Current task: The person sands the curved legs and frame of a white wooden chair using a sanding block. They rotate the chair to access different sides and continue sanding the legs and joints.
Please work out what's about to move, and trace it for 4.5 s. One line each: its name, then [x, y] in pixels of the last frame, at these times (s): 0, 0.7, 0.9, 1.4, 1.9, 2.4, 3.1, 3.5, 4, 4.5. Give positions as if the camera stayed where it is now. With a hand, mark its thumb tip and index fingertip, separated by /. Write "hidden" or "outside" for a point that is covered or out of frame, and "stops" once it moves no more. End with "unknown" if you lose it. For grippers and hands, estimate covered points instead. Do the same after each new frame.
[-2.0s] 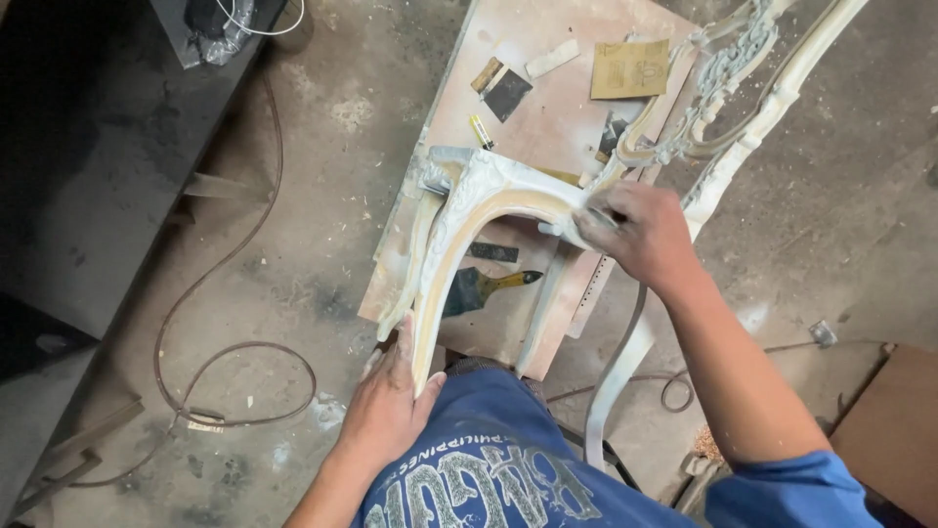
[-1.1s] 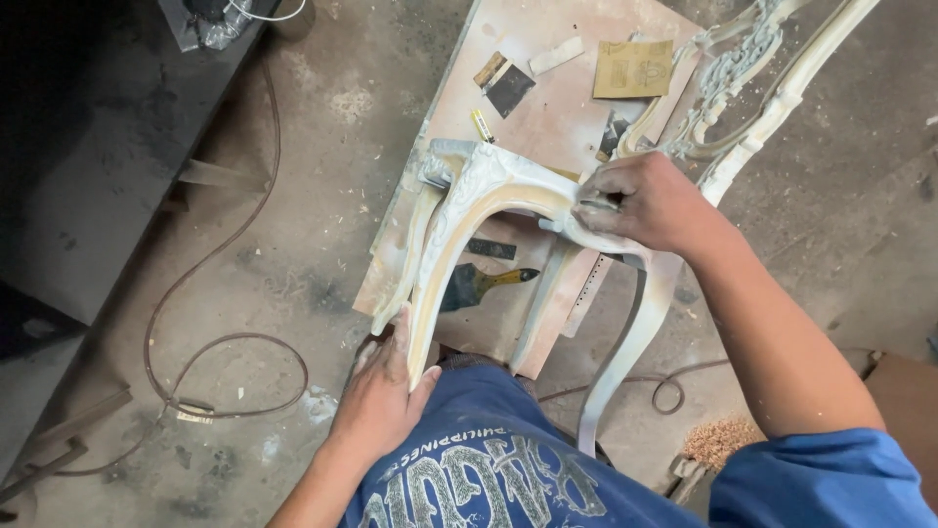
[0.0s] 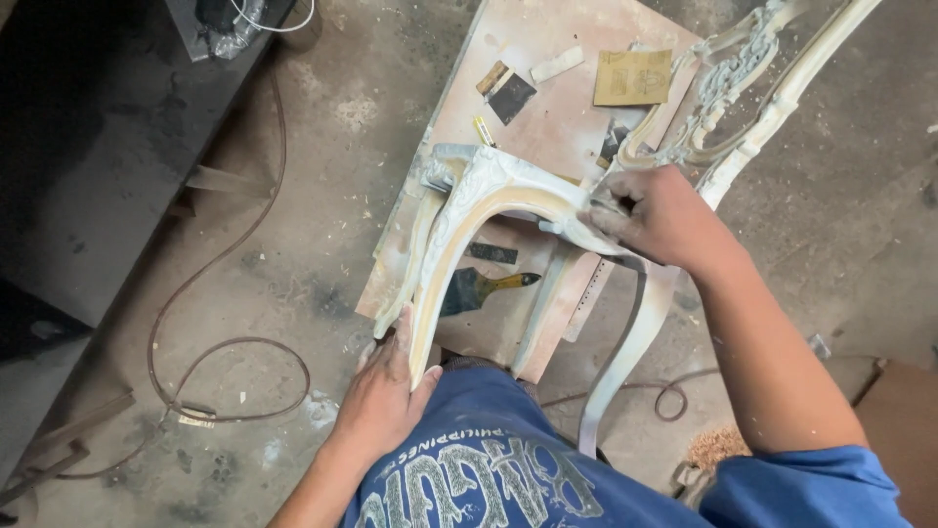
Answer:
small worn sanding block: [611, 207] [617, 207] [615, 213] [604, 204] [619, 215] [601, 204] [617, 240] [647, 242] [623, 232] [600, 221]
right hand: [581, 212]/[633, 223] [582, 217]/[608, 204] [584, 225]/[614, 217] [571, 208]/[601, 205] [591, 221]/[612, 205] [567, 203]/[589, 195] [581, 254]/[603, 220] [621, 240]/[631, 236] [597, 240]/[590, 220] [596, 247]/[589, 224]

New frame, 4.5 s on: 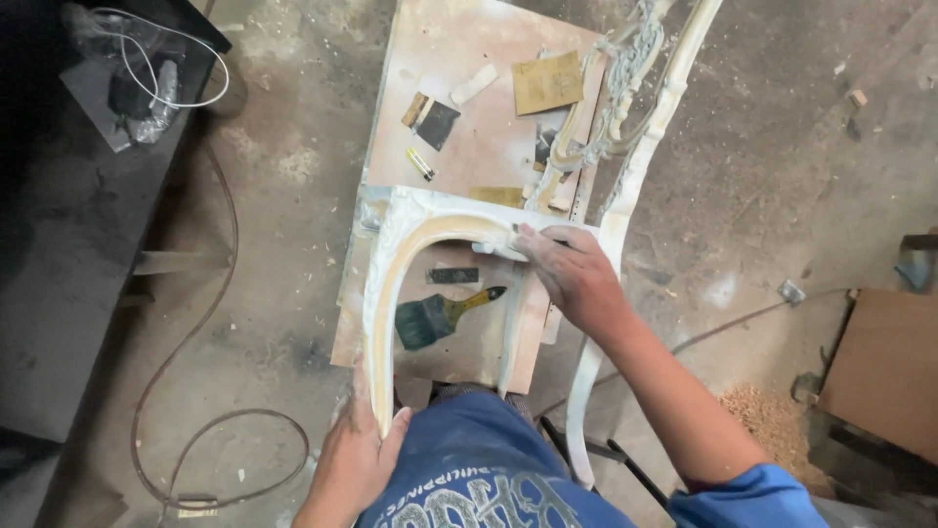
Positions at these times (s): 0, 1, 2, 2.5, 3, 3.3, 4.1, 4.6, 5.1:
white carved wooden chair frame: [491, 223] [494, 224] [502, 226] [500, 226] [495, 223] [494, 222] [554, 235] [550, 238] [543, 239]
small worn sanding block: [528, 235] hidden hidden [565, 242] [526, 245] [532, 241] [537, 298] [572, 236] [534, 235]
left hand: [406, 411]/[354, 355] [406, 413]/[354, 354] [409, 411]/[348, 351] [408, 411]/[351, 352] [407, 410]/[349, 349] [409, 414]/[351, 350] [545, 323]/[562, 268] [561, 251]/[607, 201] [530, 257]/[568, 247]
right hand: [531, 260]/[518, 239] [575, 257]/[556, 249] [567, 253]/[550, 238] [579, 250]/[567, 240] [535, 257]/[525, 242] [527, 261]/[519, 240] [547, 322]/[544, 312] [644, 134]/[697, 119] [619, 147]/[682, 117]

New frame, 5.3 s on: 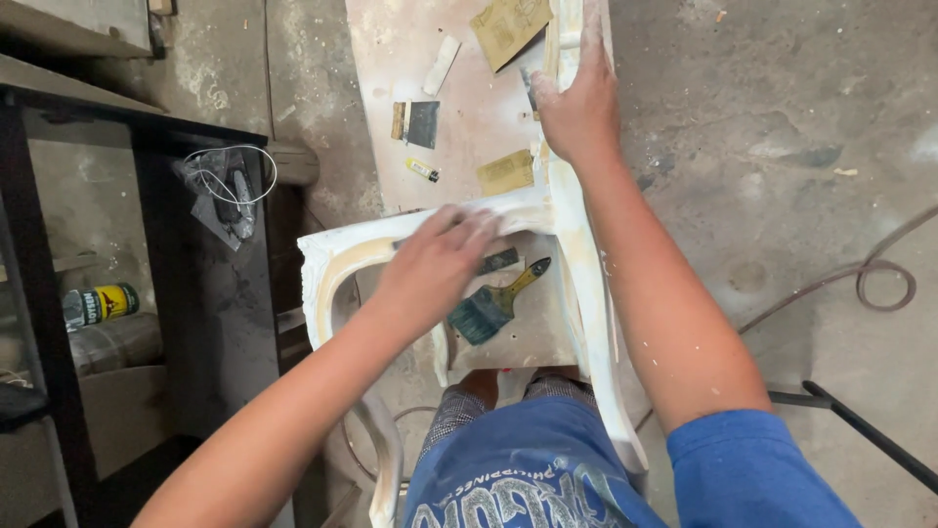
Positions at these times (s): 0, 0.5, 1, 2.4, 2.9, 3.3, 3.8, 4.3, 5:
white carved wooden chair frame: [506, 214] [491, 216] [437, 229] [401, 235] [513, 211] [506, 212] [406, 232] [404, 232] [534, 211]
small worn sanding block: [455, 228] [479, 226] [503, 224] hidden [480, 211] hidden hidden hidden [517, 213]
left hand: [463, 252]/[498, 217] [443, 255]/[474, 226] [496, 253]/[532, 223] [521, 248]/[522, 227] [465, 240]/[499, 220] [453, 239]/[489, 215] [532, 221]/[535, 220] [529, 236]/[540, 225] [494, 240]/[502, 234]

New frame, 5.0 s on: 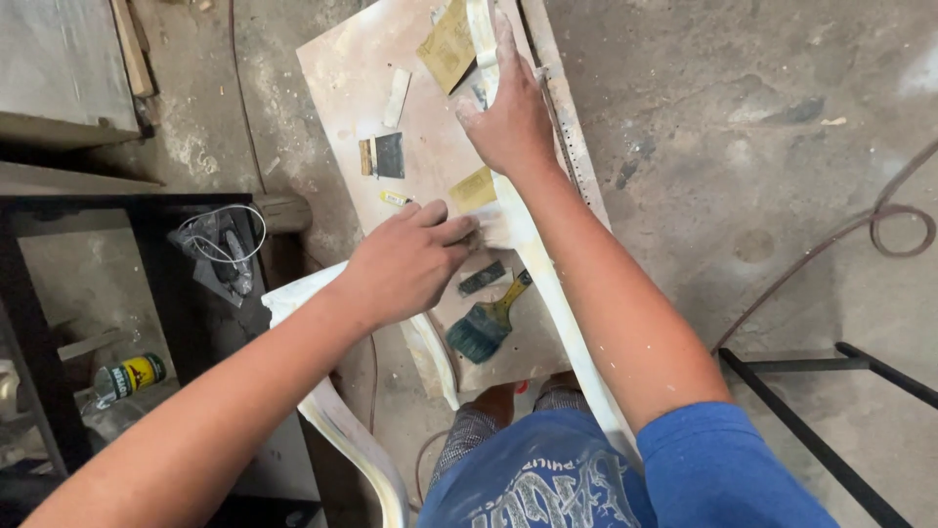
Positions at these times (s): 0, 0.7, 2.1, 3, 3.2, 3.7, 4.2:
white carved wooden chair frame: [491, 227] [369, 266] [364, 266] [507, 223] [373, 267] [369, 268] [385, 267]
small worn sanding block: [469, 235] hidden hidden [476, 231] [492, 229] hidden hidden
left hand: [450, 265]/[459, 257] [497, 246]/[497, 241] [488, 249]/[495, 245] [456, 259]/[486, 238] [485, 246]/[486, 248] [479, 254]/[506, 245] [493, 260]/[497, 254]

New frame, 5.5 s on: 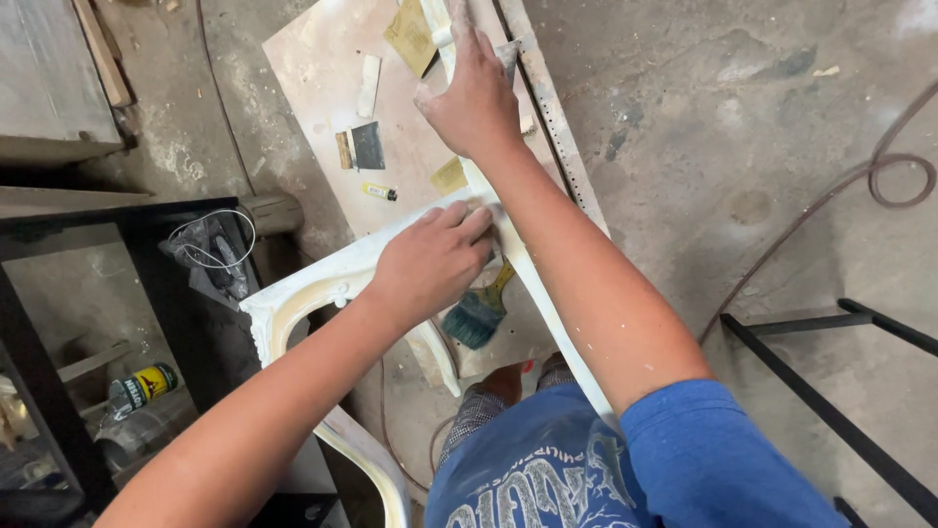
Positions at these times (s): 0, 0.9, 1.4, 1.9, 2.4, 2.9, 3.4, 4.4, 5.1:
white carved wooden chair frame: [366, 261] [347, 267] [342, 269] [430, 229] [395, 252] [407, 247] [381, 248] [385, 247] [417, 223]
small worn sanding block: hidden hidden hidden hidden [261, 479] [254, 502] [275, 483] outside [168, 430]
left hand: [473, 252]/[473, 251] [462, 247]/[471, 243] [444, 246]/[466, 244] [400, 290]/[400, 288] [279, 494]/[262, 469] [266, 514]/[267, 499] [289, 484]/[281, 465] outside/[288, 520] [160, 433]/[185, 424]
right hand: [421, 92]/outside [421, 92]/[459, 0] [421, 92]/outside [424, 95]/[460, 2] [419, 92]/outside [452, 200]/[484, 119] [478, 330]/[505, 258] [519, 368]/[539, 308] [510, 327]/[564, 310]

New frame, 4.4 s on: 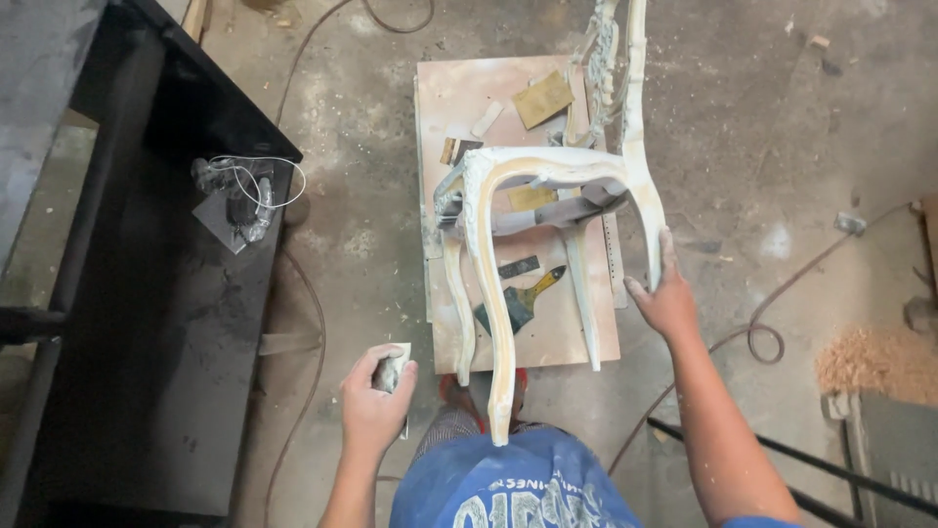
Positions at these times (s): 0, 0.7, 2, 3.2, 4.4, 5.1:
white carved wooden chair frame: [560, 166] [563, 173] [557, 200] [563, 201] [560, 205] [555, 204]
small worn sanding block: [390, 367] [325, 232] [462, 146] [506, 117] [547, 117] [522, 120]
left hand: [410, 367]/[403, 357] [332, 223]/[330, 239] [478, 169]/[445, 152] [516, 137]/[487, 122] [550, 156]/[534, 117] [525, 157]/[507, 126]
right hand: [628, 282]/[666, 229] [622, 255]/[663, 251] [641, 256]/[662, 270] [642, 261]/[657, 281] [641, 268]/[657, 279] [640, 273]/[654, 281]

